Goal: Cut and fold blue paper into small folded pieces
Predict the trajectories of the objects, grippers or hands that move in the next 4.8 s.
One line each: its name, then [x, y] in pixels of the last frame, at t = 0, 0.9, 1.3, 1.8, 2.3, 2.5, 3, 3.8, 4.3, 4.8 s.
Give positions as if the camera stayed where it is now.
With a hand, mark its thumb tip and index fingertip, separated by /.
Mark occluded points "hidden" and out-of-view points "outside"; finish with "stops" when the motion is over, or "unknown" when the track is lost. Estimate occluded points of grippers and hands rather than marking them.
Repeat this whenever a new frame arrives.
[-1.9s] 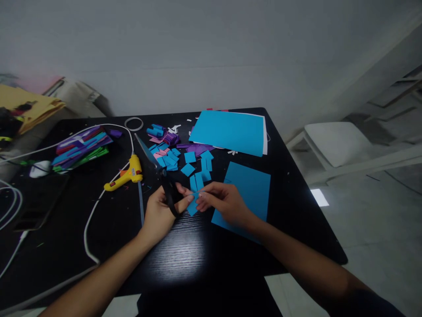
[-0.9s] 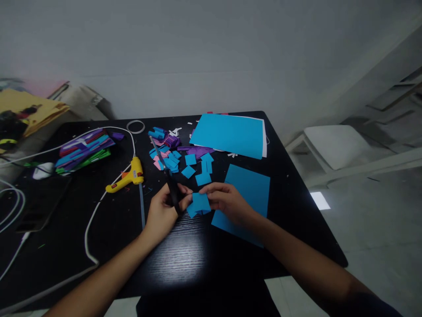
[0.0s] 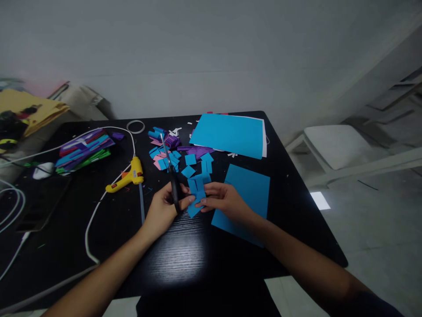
black-handled scissors: [173, 176] [165, 173] [177, 178] [178, 174] [180, 176] [181, 174] [185, 182] [186, 186] [190, 193] [190, 193]
folded blue paper strip: [197, 188] [192, 194] [192, 200] [196, 192] [212, 173] [216, 171] [220, 164] [224, 162] [212, 176] [214, 177]
left hand: [212, 200]/[202, 196] [211, 203]/[198, 198] [212, 208]/[203, 201] [208, 201]/[199, 200] [199, 195]/[193, 202] [199, 194]/[188, 204] [200, 206]/[187, 206] [191, 206]/[184, 207] [196, 209]/[191, 208] [197, 210]/[191, 209]
right hand: [212, 206]/[212, 197] [216, 199]/[214, 203] [213, 209]/[211, 201] [220, 196]/[219, 191] [231, 178]/[232, 176] [234, 177]/[236, 173] [238, 172]/[240, 168] [241, 172]/[246, 167] [229, 186]/[235, 179] [230, 187]/[236, 180]

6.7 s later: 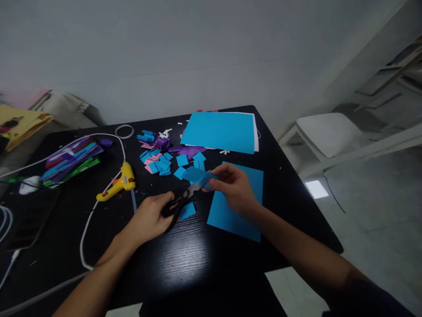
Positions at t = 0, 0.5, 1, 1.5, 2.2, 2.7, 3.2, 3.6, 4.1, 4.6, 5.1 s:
black-handled scissors: [184, 196] [183, 198] [179, 181] [180, 184] stops
folded blue paper strip: [204, 178] [211, 178] [203, 187] [195, 196] [193, 204] [191, 209] [193, 209] [195, 203] [192, 203] stops
small creased blue paper rectangle: hidden [197, 189] [206, 230] stops
left hand: [192, 212]/[186, 216] [194, 211]/[183, 220] [185, 196]/[181, 192] [188, 195]/[187, 191] [205, 216]/[206, 197] [208, 224]/[205, 204] [205, 215]/[205, 210] [204, 209]/[203, 214] stops
right hand: [222, 186]/[227, 178] [221, 183]/[227, 177] [216, 191]/[218, 184] [208, 200]/[212, 193] [204, 210]/[208, 198] [204, 215]/[206, 204] [204, 219]/[207, 205] [207, 211]/[209, 198] [204, 210]/[210, 196] [208, 208]/[210, 196] [209, 210]/[212, 197]

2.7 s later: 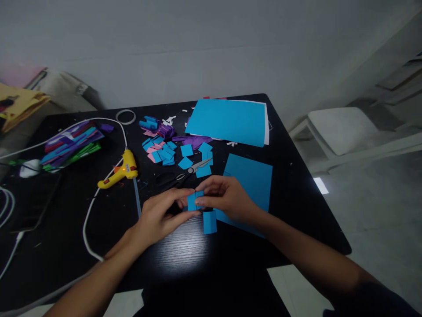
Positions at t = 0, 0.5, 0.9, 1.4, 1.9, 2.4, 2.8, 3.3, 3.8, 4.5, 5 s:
left hand: [212, 217]/[209, 196] [209, 207]/[209, 202] [208, 201]/[206, 206] [206, 199]/[204, 205] [208, 199]/[204, 207] [209, 201]/[206, 208] [210, 200]/[206, 207] [208, 202]/[205, 206] [207, 206]/[204, 211] [205, 205]/[204, 209] [206, 202]/[204, 208]
right hand: [209, 208]/[211, 196] [208, 212]/[212, 197] [211, 204]/[214, 190] [208, 202]/[214, 188] [212, 200]/[215, 188] [214, 202]/[216, 189] [208, 205]/[212, 199] [210, 202]/[215, 203] [211, 207]/[213, 210] [212, 204]/[215, 206] [210, 201]/[214, 199]

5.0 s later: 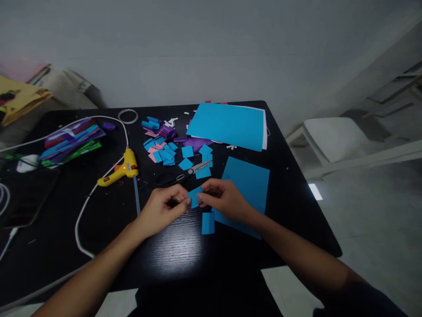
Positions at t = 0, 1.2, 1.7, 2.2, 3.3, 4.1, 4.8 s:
black-handled scissors: [183, 175] [184, 174] [185, 166] [188, 176] [191, 183] stops
folded blue paper strip: [195, 195] [206, 181] [216, 169] stops
left hand: [205, 203]/[203, 208] [191, 187]/[189, 180] [192, 189]/[187, 185] [200, 202]/[191, 193] [194, 202]/[190, 195] stops
right hand: [210, 201]/[213, 199] [219, 182]/[220, 180] [228, 172]/[232, 166] stops

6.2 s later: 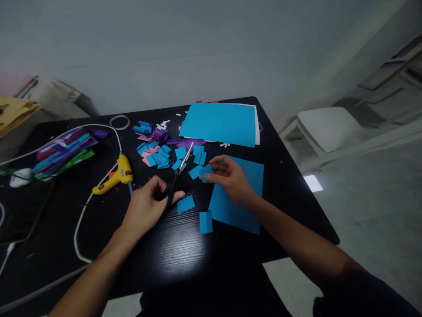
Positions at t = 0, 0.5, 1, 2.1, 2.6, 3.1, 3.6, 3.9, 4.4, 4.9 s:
black-handled scissors: [177, 174] [179, 177] [183, 182] [185, 185] [185, 184] [185, 184] [172, 171] [174, 175] stops
folded blue paper strip: [206, 173] [208, 169] [211, 166] [210, 168] [210, 168] [210, 168] [203, 176] [199, 184] [190, 198] [192, 201]
left hand: [196, 195]/[178, 198] [192, 197]/[180, 197] [197, 201]/[183, 194] [196, 203]/[187, 198] [193, 203]/[185, 200] [193, 202]/[185, 202] [182, 189]/[176, 185] [182, 189]/[179, 185] [202, 205]/[202, 210] [203, 204]/[201, 210]
right hand: [218, 179]/[224, 168] [222, 173]/[225, 167] [223, 171]/[226, 164] [222, 172]/[224, 165] [221, 173]/[224, 166] [221, 174]/[224, 167] [217, 180]/[221, 175] [211, 188]/[216, 183] [202, 203]/[207, 194] [209, 206]/[210, 201]

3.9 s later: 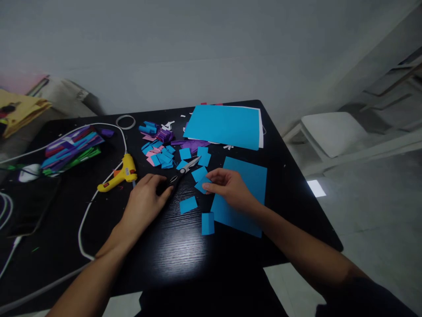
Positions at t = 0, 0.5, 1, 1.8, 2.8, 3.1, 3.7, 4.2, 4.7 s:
folded blue paper strip: [202, 185] [193, 198] [195, 201] [194, 199] [193, 197] [192, 195] [192, 197] [191, 195] [200, 191]
left hand: [186, 189]/[182, 185] [205, 206]/[205, 210] [206, 204]/[203, 210] [204, 202]/[204, 207] [202, 202]/[201, 206] [202, 202]/[201, 205] [199, 204]/[199, 207] [200, 201]/[198, 205] [169, 185]/[172, 182]
right hand: [215, 189]/[219, 184] [205, 204]/[210, 195] [212, 207]/[212, 202] [214, 203]/[215, 204] [213, 202]/[215, 203] [212, 200]/[214, 201] [215, 202]/[214, 204] [213, 199]/[213, 201] [212, 190]/[212, 184]

